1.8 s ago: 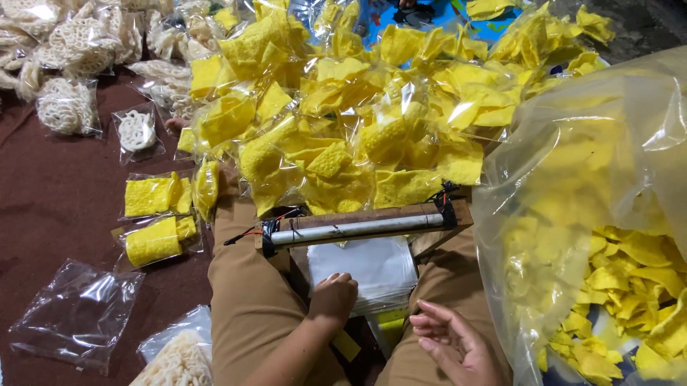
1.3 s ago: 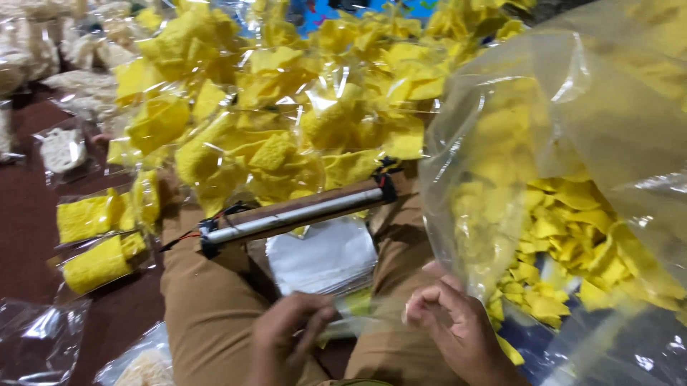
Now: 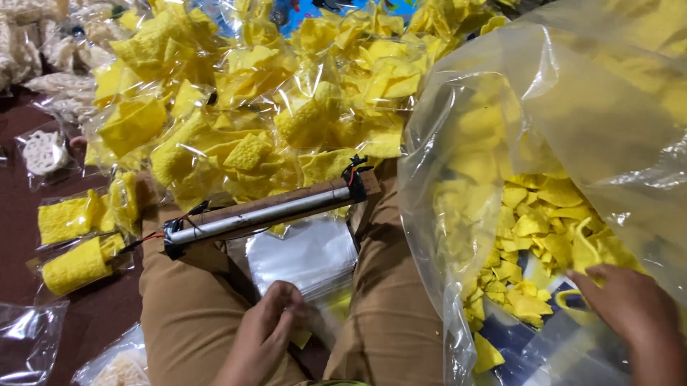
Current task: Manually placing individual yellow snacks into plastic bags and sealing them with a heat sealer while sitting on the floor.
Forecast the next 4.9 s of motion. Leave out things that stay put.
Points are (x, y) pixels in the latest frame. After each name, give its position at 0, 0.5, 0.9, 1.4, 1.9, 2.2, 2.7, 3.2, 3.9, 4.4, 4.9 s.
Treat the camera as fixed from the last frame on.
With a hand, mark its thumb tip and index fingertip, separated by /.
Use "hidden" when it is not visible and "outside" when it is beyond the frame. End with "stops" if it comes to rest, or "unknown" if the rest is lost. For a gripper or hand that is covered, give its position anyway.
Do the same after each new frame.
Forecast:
small clear plastic bag: (320, 320) (344, 307) (328, 311) (384, 329) (388, 313) (394, 315) (407, 331) (411, 332) (395, 318) (409, 338) (420, 358)
yellow cracker: (587, 252) (414, 332) (322, 311) (386, 329) (380, 309) (391, 315) (397, 337) (403, 337) (392, 318) (401, 342) (405, 362)
small yellow cracker: hidden hidden hidden hidden hidden (530, 265) (423, 312) (421, 343) hidden hidden hidden
curled yellow cracker: hidden hidden hidden hidden hidden hidden hidden (574, 245) (550, 248) (452, 295) (443, 358)
left hand: (293, 313)/(303, 305) (351, 290)/(343, 274) (375, 340)/(378, 305) (373, 353)/(374, 292) (377, 333)/(367, 295) (387, 323)/(388, 298) (403, 339)/(407, 323) (403, 363)/(404, 335) (390, 334)/(394, 296) (406, 368)/(408, 316) (413, 381)/(407, 323)
right hand: (571, 277)/(595, 277) (460, 381)/(444, 355) (381, 344)/(382, 337) (402, 341)/(397, 336) (545, 251)/(550, 224) (531, 282)/(525, 251) (466, 275)/(429, 286) (432, 363)/(449, 355) (541, 267)/(555, 262) (486, 313)/(461, 312) (458, 330)/(459, 322)

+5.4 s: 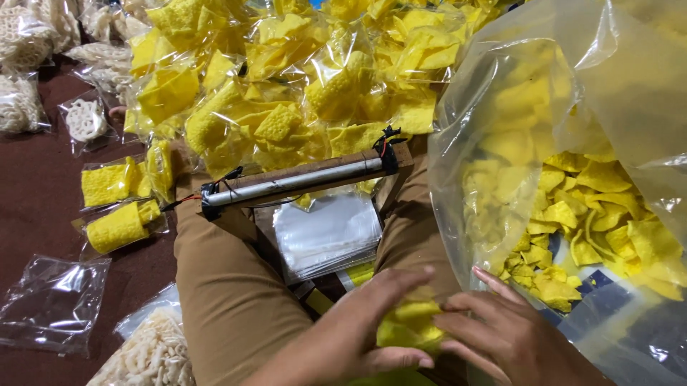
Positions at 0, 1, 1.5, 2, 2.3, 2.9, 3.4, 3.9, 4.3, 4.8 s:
small clear plastic bag: (410, 327) (337, 275) (324, 272) (320, 282) (325, 281) (331, 266) (323, 252) (324, 248) (324, 245) (313, 249)
yellow cracker: (408, 330) (335, 276) (320, 273) (315, 286) (320, 284) (329, 268) (320, 262) (322, 259) (322, 257) (309, 256)
curled yellow cracker: (421, 320) hidden hidden hidden hidden hidden (305, 216) (308, 212) (308, 209) (291, 210)
left hand: (423, 367)/(428, 274) (288, 277)/(273, 269) (286, 281)/(280, 249) (280, 279)/(281, 271) (277, 274)/(263, 270) (287, 262)/(288, 257) (270, 213)/(276, 214) (271, 209)/(276, 218) (270, 209)/(275, 217) (279, 239)/(282, 242)
right hand: (452, 345)/(441, 325) (405, 265)/(410, 257) (376, 270)/(372, 256) (383, 259)/(381, 248) (392, 256)/(394, 246) (373, 240)/(372, 244) (367, 198)/(370, 194) (369, 197)/(373, 192) (368, 194)/(373, 190) (398, 209)/(396, 200)

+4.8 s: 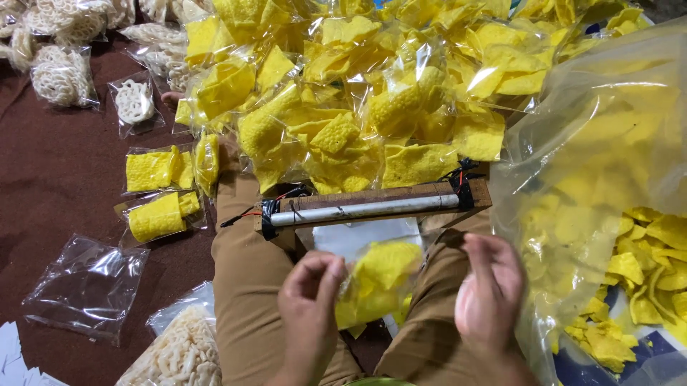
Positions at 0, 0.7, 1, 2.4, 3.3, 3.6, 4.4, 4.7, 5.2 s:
small clear plastic bag: (378, 283) (456, 312) (485, 36) hidden hidden hidden hidden hidden hidden
yellow cracker: (374, 289) (456, 321) (485, 45) hidden hidden hidden hidden hidden hidden
curled yellow cracker: (391, 261) (437, 261) (481, 3) hidden hidden hidden hidden hidden hidden
small clear plastic bag: hidden (360, 252) (367, 260) (342, 325) (463, 340) (480, 340) (440, 326) (408, 325) (474, 352)
large yellow cracker: hidden hidden hidden hidden (584, 337) (467, 377) (439, 329) (396, 322) (468, 349)
left hand: (342, 267)/(344, 270) (372, 284)/(377, 280) (355, 281)/(359, 285) (323, 310)/(314, 259) (443, 330)/(445, 311) (461, 328)/(464, 316) (435, 342)/(432, 299) (450, 352)/(453, 309) (450, 375)/(456, 318)
right hand: (476, 249)/(473, 239) (512, 300)/(464, 246) (452, 324)/(436, 302) (680, 304)/outside (614, 364)/(637, 331) outside (476, 359)/(486, 364) (454, 375)/(452, 377) (526, 374)/(516, 347)

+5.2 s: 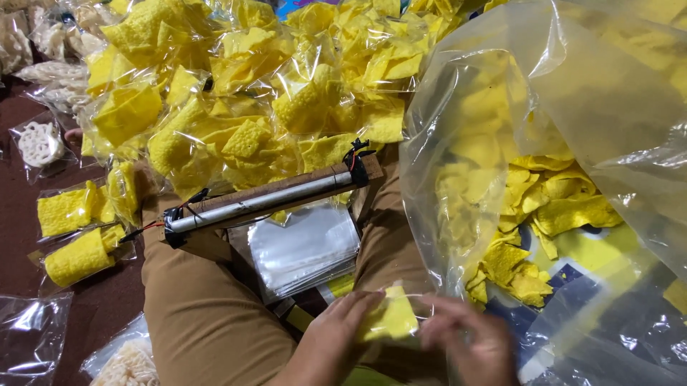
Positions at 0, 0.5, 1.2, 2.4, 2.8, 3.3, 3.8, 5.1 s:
small clear plastic bag: (392, 318) (376, 315) (396, 332) (405, 340) (386, 327) (371, 345) (348, 344) (379, 344)
large yellow cracker: (389, 317) (365, 307) (385, 321) (375, 344) (358, 330) (360, 346) (342, 346) (373, 347)
textured yellow cracker: hidden (521, 255) (460, 261) (425, 288) (403, 300) (381, 343) (348, 340) (384, 336)
left hand: (379, 346)/(379, 292) (367, 326)/(376, 294) (377, 332)/(389, 309) (375, 337)/(392, 317) (355, 307)/(376, 291) (372, 378)/(371, 317) (348, 369)/(343, 332) outside/(368, 320)
right hand: (433, 326)/(424, 305) (533, 277)/(534, 269) (495, 252)/(467, 218) (463, 269)/(432, 240) (447, 321)/(429, 288) (407, 348)/(420, 343) (392, 361)/(405, 348) (392, 385)/(415, 374)

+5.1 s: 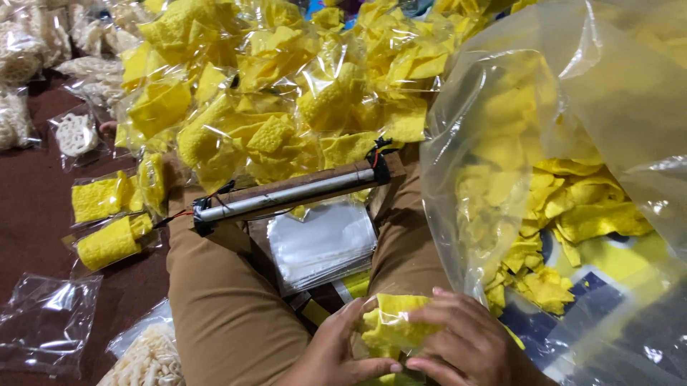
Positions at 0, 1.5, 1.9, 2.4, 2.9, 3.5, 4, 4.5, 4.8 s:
small clear plastic bag: (395, 327) (348, 299) (334, 291) (318, 271) (320, 259) (321, 254) (322, 254) (331, 304) (400, 218)
large yellow cracker: (389, 330) (352, 285) (329, 279) (316, 258) (321, 269) (322, 265) (323, 265) (334, 313) (405, 233)
textured yellow cracker: (399, 320) (344, 302) (329, 295) (315, 274) (317, 252) (319, 248) (319, 248) (331, 296) (396, 212)
left hand: (394, 372)/(383, 305) (304, 310)/(308, 280) (273, 293)/(260, 290) (271, 280)/(271, 276) (267, 224)/(274, 222) (267, 220)/(273, 227) (268, 222)/(275, 226) (279, 284)/(286, 280) (316, 263)/(318, 258)
right hand: (408, 366)/(430, 357) (404, 316)/(388, 296) (399, 272)/(410, 263) (376, 271)/(376, 270) (360, 205)/(364, 202) (363, 202)/(366, 199) (362, 202)/(367, 200) (346, 320)/(340, 257) (462, 216)/(434, 219)

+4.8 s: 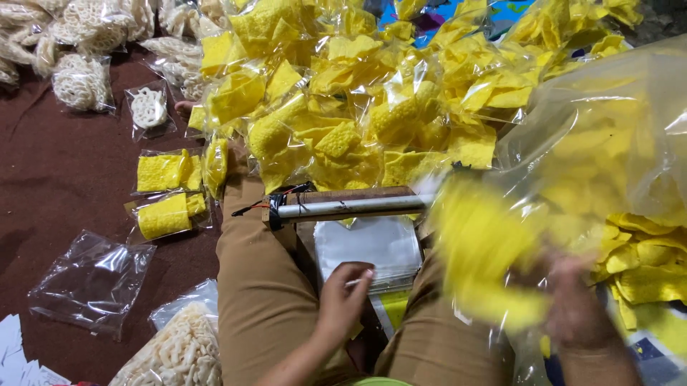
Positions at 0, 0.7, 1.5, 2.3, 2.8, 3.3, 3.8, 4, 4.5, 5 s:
small clear plastic bag: (367, 251) (376, 251) (483, 337) (406, 306) (458, 298) (467, 330) (412, 328) (439, 321) (469, 369) (461, 359)
long yellow cracker: (655, 283) (655, 283) (655, 283) (664, 305) (493, 368) (477, 370) (415, 330) (443, 323) (461, 361) (453, 352)
left hand: (370, 276)/(371, 270) (378, 281)/(390, 269) (479, 352)/(462, 353) (377, 309)/(382, 301) (463, 316)/(471, 305) (435, 309)/(441, 289) (445, 321)/(448, 287) (468, 385)/(450, 272) (461, 343)/(468, 338) (454, 332)/(446, 337)
right hand: (566, 265)/(521, 259) (419, 319)/(429, 270) (488, 364)/(494, 368) (658, 325)/(660, 323) (499, 374)/(506, 358) outside/(530, 348) (455, 367)/(452, 357) (487, 324)/(493, 318) (466, 348)/(471, 304) (479, 336)/(476, 287)

